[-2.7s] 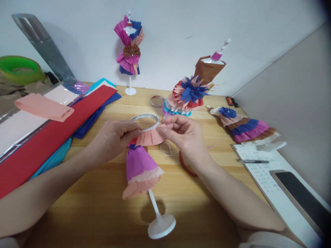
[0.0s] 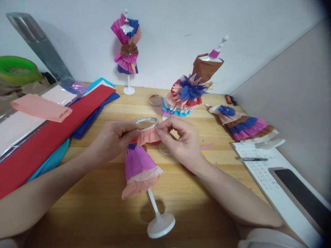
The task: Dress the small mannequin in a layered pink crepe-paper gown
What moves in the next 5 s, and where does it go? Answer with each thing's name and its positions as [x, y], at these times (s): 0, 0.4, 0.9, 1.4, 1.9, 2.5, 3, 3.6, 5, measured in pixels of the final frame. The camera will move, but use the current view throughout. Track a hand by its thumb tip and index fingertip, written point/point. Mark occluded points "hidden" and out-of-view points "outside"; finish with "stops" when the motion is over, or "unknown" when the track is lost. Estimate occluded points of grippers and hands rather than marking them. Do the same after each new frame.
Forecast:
pleated pink crepe-paper piece: [148, 136] [148, 136] [149, 136] [152, 134] [148, 128] [148, 125] [150, 130] [142, 140] [141, 136]
white tape roll: [146, 124] [147, 124] [147, 123] [151, 121] [147, 114] [150, 113] [148, 117] [145, 128] [149, 122]
left hand: [139, 132]/[138, 140] [140, 132]/[139, 144] [141, 132]/[139, 144] [142, 131]/[139, 143] [137, 124]/[132, 136] [136, 121]/[128, 136] [138, 125]/[133, 138] [130, 118]/[137, 120] [138, 132]/[134, 131]
right hand: [159, 131]/[159, 136] [156, 129]/[161, 130] [156, 129]/[164, 130] [158, 125]/[167, 129] [158, 125]/[160, 134] [155, 128]/[156, 134] [175, 114]/[176, 124] [159, 136]/[151, 138] [157, 134]/[150, 134]

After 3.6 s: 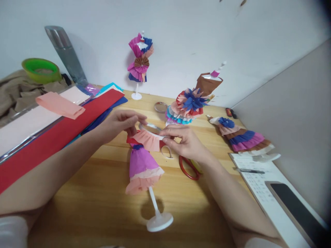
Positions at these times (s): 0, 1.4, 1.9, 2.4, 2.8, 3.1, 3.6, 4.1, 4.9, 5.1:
pleated pink crepe-paper piece: [148, 141] [148, 137] [151, 139] [150, 140] [149, 144] [148, 138] [150, 135] [154, 137] [158, 143] [158, 143]
white tape roll: [152, 130] [156, 125] [154, 126] [155, 126] [157, 131] [155, 123] [154, 121] [157, 122] [162, 125] [162, 125]
red and yellow scissors: [188, 165] [188, 165] [188, 165] [188, 165] [188, 165] [188, 165] [187, 158] [192, 165] [179, 151] [179, 151]
left hand: [141, 120]/[145, 122] [145, 133]/[142, 132] [147, 140]/[143, 143] [145, 137]/[139, 138] [145, 139]/[140, 140] [144, 134]/[139, 134] [147, 131]/[142, 130] [149, 133]/[144, 133] [152, 140]/[151, 140] [153, 140]/[150, 139]
right hand: [164, 138]/[157, 139] [162, 137]/[155, 136] [164, 135]/[155, 134] [173, 132]/[166, 126] [169, 132]/[168, 128] [179, 124]/[181, 125] [195, 167]/[184, 149] [194, 163]/[174, 161] [187, 147]/[162, 151] [185, 148]/[159, 148]

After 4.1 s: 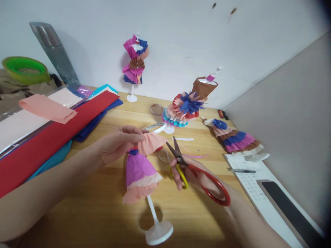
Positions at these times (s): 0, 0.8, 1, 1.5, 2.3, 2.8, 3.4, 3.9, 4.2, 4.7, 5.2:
pleated pink crepe-paper piece: [151, 143] [156, 149] [156, 149] [155, 150] [144, 134] [138, 153] [134, 142] [142, 154] [146, 156] [153, 150] [148, 149]
white tape roll: [155, 128] [160, 131] [160, 131] [160, 131] [143, 119] [147, 134] [158, 143] [160, 150] [162, 154] stops
red and yellow scissors: [190, 171] [178, 158] [178, 158] [176, 159] [184, 164] [187, 185] stops
left hand: [146, 139]/[141, 139] [150, 146]/[148, 146] [150, 146]/[147, 146] [150, 147]/[148, 147] [140, 131]/[137, 129] [134, 147]/[132, 147] [130, 136]/[128, 135] [137, 148]/[133, 148] [140, 154]/[137, 153] [148, 156]/[150, 147] [143, 145]/[148, 144]
right hand: [193, 169]/[172, 166] [186, 153]/[159, 157] [184, 154]/[156, 154] [178, 157]/[158, 158] [189, 171]/[181, 155] [165, 140]/[154, 140] [171, 146]/[158, 144] unknown

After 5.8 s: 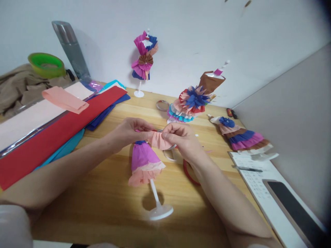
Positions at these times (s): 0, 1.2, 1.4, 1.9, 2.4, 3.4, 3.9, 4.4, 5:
pleated pink crepe-paper piece: [159, 140] [154, 140] [152, 138] [154, 131] [155, 127] [158, 136] [151, 125] [137, 140] [145, 132]
small mannequin in magenta and pink gown: [146, 163] [146, 163] [146, 163] [146, 163] [146, 163] [146, 163] [146, 163] [146, 164] [139, 159]
left hand: [155, 135]/[153, 131] [153, 137]/[149, 139] [154, 135]/[149, 137] [152, 130]/[151, 132] [156, 123]/[166, 135] [153, 130]/[150, 127] [144, 120]/[140, 122] [138, 134]/[135, 135] [144, 128]/[137, 129]
right hand: [162, 134]/[165, 138] [159, 129]/[159, 141] [160, 130]/[157, 135] [163, 131]/[161, 127] [154, 136]/[156, 130] [162, 132]/[163, 132] [157, 139]/[161, 141] [147, 147]/[157, 157] [150, 141]/[155, 150]

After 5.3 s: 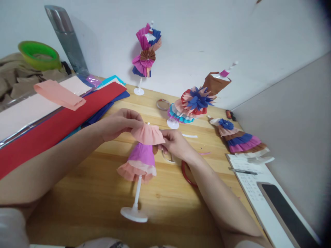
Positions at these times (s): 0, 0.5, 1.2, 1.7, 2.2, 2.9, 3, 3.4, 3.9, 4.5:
pleated pink crepe-paper piece: [148, 134] [150, 144] [157, 140] [159, 143] [164, 139] [182, 160] [186, 175] [147, 189] [139, 180] [142, 174]
small mannequin in magenta and pink gown: [140, 163] [144, 165] [143, 165] [144, 165] [144, 164] [146, 167] [146, 167] [145, 167] [145, 168] [146, 165]
left hand: [145, 128]/[140, 129] [150, 137]/[143, 139] [154, 130]/[152, 142] [157, 133]/[154, 147] [154, 124]/[150, 141] [159, 169]/[153, 170] [155, 170]/[151, 170] [156, 161]/[151, 170] [154, 156]/[151, 164] [152, 157]/[150, 164]
right hand: [155, 138]/[160, 146] [155, 148]/[153, 130] [164, 136]/[162, 139] [160, 138]/[159, 136] [165, 134]/[163, 135] [181, 167]/[178, 165] [178, 178]/[173, 174] [153, 188]/[142, 181] [143, 180]/[134, 171] [150, 183]/[146, 161]

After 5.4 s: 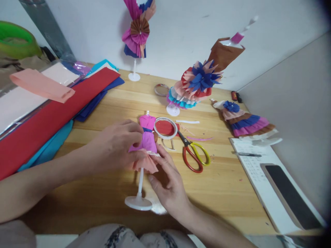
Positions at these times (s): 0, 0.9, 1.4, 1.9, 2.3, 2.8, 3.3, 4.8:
pleated pink crepe-paper piece: [145, 163] [145, 164] [145, 162] [146, 161] [150, 161] [153, 158] [154, 159] [156, 159]
left hand: [145, 149]/[135, 151] [147, 149]/[141, 151] [149, 147]/[141, 154] [147, 148]/[142, 156] [147, 147]/[141, 157] [148, 150]/[154, 148] [146, 149]/[153, 152] [156, 149]/[155, 151]
right hand: [152, 173]/[149, 156] [152, 174]/[148, 160] [150, 170]/[147, 155] [148, 164]/[145, 156] [156, 157]/[150, 152] [156, 159]/[151, 151] [158, 160]/[151, 150] [155, 158]/[157, 139]

